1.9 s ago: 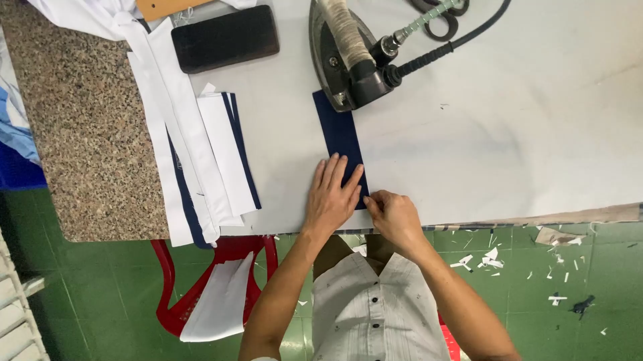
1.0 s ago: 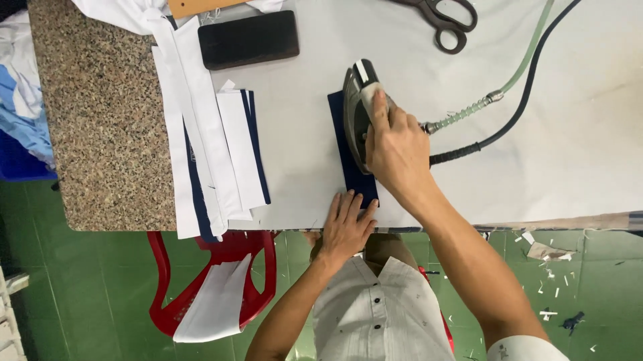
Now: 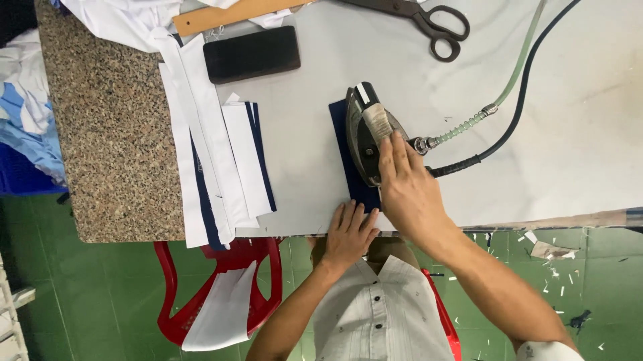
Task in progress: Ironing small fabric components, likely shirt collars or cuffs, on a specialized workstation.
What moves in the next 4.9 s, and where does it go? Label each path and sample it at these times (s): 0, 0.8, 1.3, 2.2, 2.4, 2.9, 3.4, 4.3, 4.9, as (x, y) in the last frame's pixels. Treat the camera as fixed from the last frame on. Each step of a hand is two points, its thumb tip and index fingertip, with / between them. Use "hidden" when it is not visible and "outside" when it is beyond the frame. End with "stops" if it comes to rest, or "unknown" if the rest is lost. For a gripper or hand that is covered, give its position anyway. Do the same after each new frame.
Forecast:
steam iron: (376, 136) (388, 218) (384, 192) (381, 192) (383, 191) (382, 194) (380, 194) (346, 109) (342, 105)
black rectangular pressing block: (251, 54) (251, 54) (251, 54) (251, 54) (251, 54) (251, 54) (272, 62) (359, 184) (363, 185)
left hand: (378, 228)/(380, 208) (352, 138)/(360, 106) (353, 136)/(362, 102) (352, 135)/(362, 105) (354, 132)/(362, 97) (341, 113)/(349, 78) (283, 86)/(280, 41) (374, 198)/(357, 175) (381, 197)/(358, 177)
right hand: (391, 177)/(384, 143) (367, 209)/(394, 206) (367, 177)/(390, 184) (362, 172)/(390, 174) (369, 171)/(389, 181) (369, 176)/(387, 188) (369, 175)/(389, 187) (316, 101)/(335, 90) (308, 100)/(328, 86)

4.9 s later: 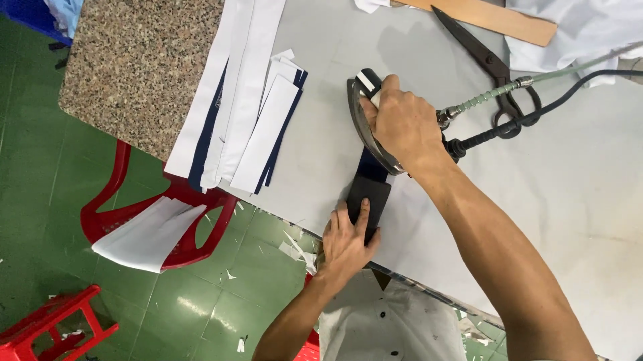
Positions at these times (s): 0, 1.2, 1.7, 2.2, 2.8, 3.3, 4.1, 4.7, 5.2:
steam iron: (388, 124) (395, 118) (435, 155) (512, 269) (578, 226) (577, 222) (561, 223) (565, 220) (547, 226)
navy and white cuff: (372, 170) (372, 170) (372, 170) (372, 170) (372, 170) (372, 170) (408, 194) (342, 179) (342, 179)
black rectangular pressing block: (366, 209) (368, 209) (370, 185) (342, 45) stops
left hand: (375, 228)/(366, 200) (379, 232)/(369, 198) (386, 207)/(377, 178) (448, 165)/(445, 130) (435, 189)/(426, 161) (361, 151)/(355, 128) (418, 252)/(425, 247) (328, 183)/(317, 162) (375, 222)/(376, 190)
right hand: (364, 106)/(389, 103) (369, 99)/(395, 98) (414, 135)/(437, 137) (506, 264)/(528, 263) (612, 199)/(635, 201) (568, 251)/(605, 234) (574, 198)/(609, 193) (546, 266)/(604, 240) (554, 218)/(571, 200)

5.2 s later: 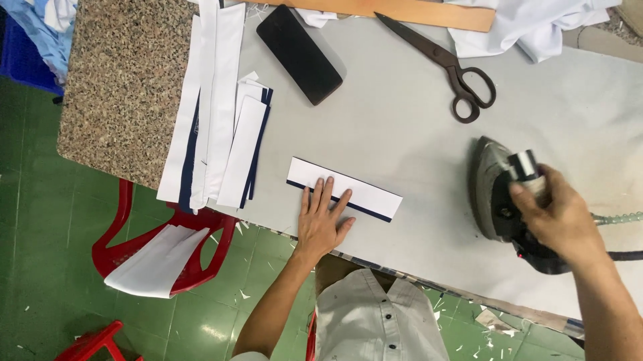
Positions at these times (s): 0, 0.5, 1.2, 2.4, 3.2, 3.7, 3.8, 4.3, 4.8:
steam iron: (514, 199) (405, 203) (380, 189) (351, 177) (346, 186) (350, 193) (344, 188) (303, 174) (314, 172)
black rectangular pressing block: (299, 55) (299, 55) (299, 55) (299, 55) (250, 156) (421, 256) (427, 249) (410, 222) (411, 223)
left hand: (355, 218)/(351, 187) (347, 213)/(341, 186) (307, 175)/(286, 167) (287, 130)/(276, 123) (267, 177)/(230, 144) (441, 276)/(450, 249) (447, 268)/(462, 242) (424, 241)/(434, 220) (429, 243)/(439, 216)
right hand: (517, 189)/(534, 170) (384, 218)/(390, 189) (356, 207)/(363, 177) (332, 197)/(346, 179) (326, 194)/(338, 172) (322, 196)/(344, 180) (320, 194)/(337, 179) (275, 180)/(294, 160) (286, 179)/(302, 160)

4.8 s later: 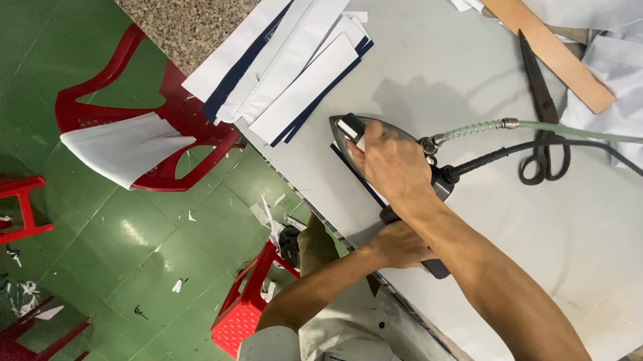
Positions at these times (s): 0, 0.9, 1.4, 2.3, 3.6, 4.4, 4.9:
steam iron: (382, 155) (383, 140) (393, 139) (446, 242) (596, 263) (599, 280) (599, 280)
black rectangular pressing block: (416, 242) (423, 237) (419, 231) (359, 150) (427, 150) (444, 125) (444, 125)
left hand: (423, 266)/(447, 249) (423, 264)/(460, 254) (418, 249)/(451, 247) (335, 155)/(390, 153) (419, 170)/(453, 156) (390, 195)/(408, 176) (372, 186)/(392, 162)
right hand: (349, 147)/(377, 137) (343, 138)/(368, 125) (352, 142)/(377, 130) (439, 237)/(455, 223) (595, 267)/outside (479, 324)/(504, 339) (505, 272)/(535, 277)

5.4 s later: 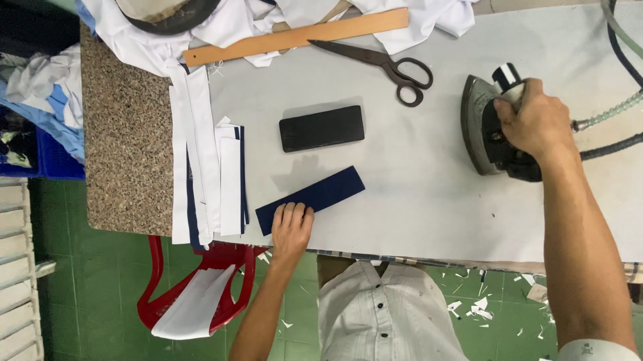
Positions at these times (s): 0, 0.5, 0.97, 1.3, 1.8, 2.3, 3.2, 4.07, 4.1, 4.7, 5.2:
steam iron: (504, 128) (441, 203) (401, 200) (402, 196) (472, 179) (485, 157) stops
navy and white cuff: (310, 200) (309, 199) (309, 199) (309, 199) (318, 195) (288, 198) (262, 163) (294, 230) (295, 235) (200, 252) (201, 237)
stack of white and navy cuffs: (232, 183) (232, 183) (232, 183) (232, 183) (232, 183) (232, 183) (259, 169) (293, 232) (294, 237) (201, 253) (201, 238)
left hand: (302, 207)/(309, 209) (359, 207)/(351, 179) (360, 207)/(351, 178) (358, 204)/(351, 177) (313, 205)/(294, 187) (260, 217)/(265, 212) (235, 221)/(224, 216) (260, 259)/(258, 257) (256, 263)/(253, 260) (168, 282)/(176, 293) (235, 188)/(214, 172)
right hand: (501, 102)/(525, 98) (418, 200)/(437, 180) (371, 197)/(388, 184) (371, 196)/(391, 190) (453, 166)/(482, 164) (275, 186)/(293, 187) (235, 149)/(246, 146) (231, 230)/(231, 221) (228, 234)/(227, 223) (204, 240)/(204, 226) (232, 31)/(237, 14)

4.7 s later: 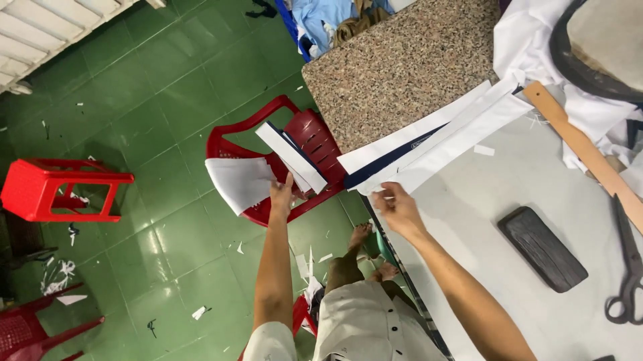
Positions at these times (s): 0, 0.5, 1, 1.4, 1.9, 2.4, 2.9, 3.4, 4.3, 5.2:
stack of white and navy cuffs: (292, 159) (299, 148) stops
oval pressing cushion: (605, 48) (605, 48) outside outside (544, 246) (477, 288) (463, 263) (467, 268) (477, 275) (477, 275)
white shirt collar: (447, 142) (447, 142) (447, 142) (447, 142) (447, 142) (447, 142) (445, 148) (440, 150) (445, 264) (433, 183)
left hand: (292, 171)/(274, 176) (457, 212)/(462, 186) (479, 217)/(486, 188) (479, 218)/(485, 188) (449, 202)/(459, 200) (374, 213)/(396, 192) (386, 188)/(386, 166) (394, 181)/(388, 181) (433, 281)/(436, 286) (452, 173)/(444, 160)
right hand: (376, 199)/(381, 187) (596, 129)/(619, 128) outside outside (567, 294)/(555, 300) (485, 325)/(479, 321) (474, 305)/(463, 316) (466, 320)/(471, 322) (449, 309)/(448, 308) (522, 342)/(544, 340)

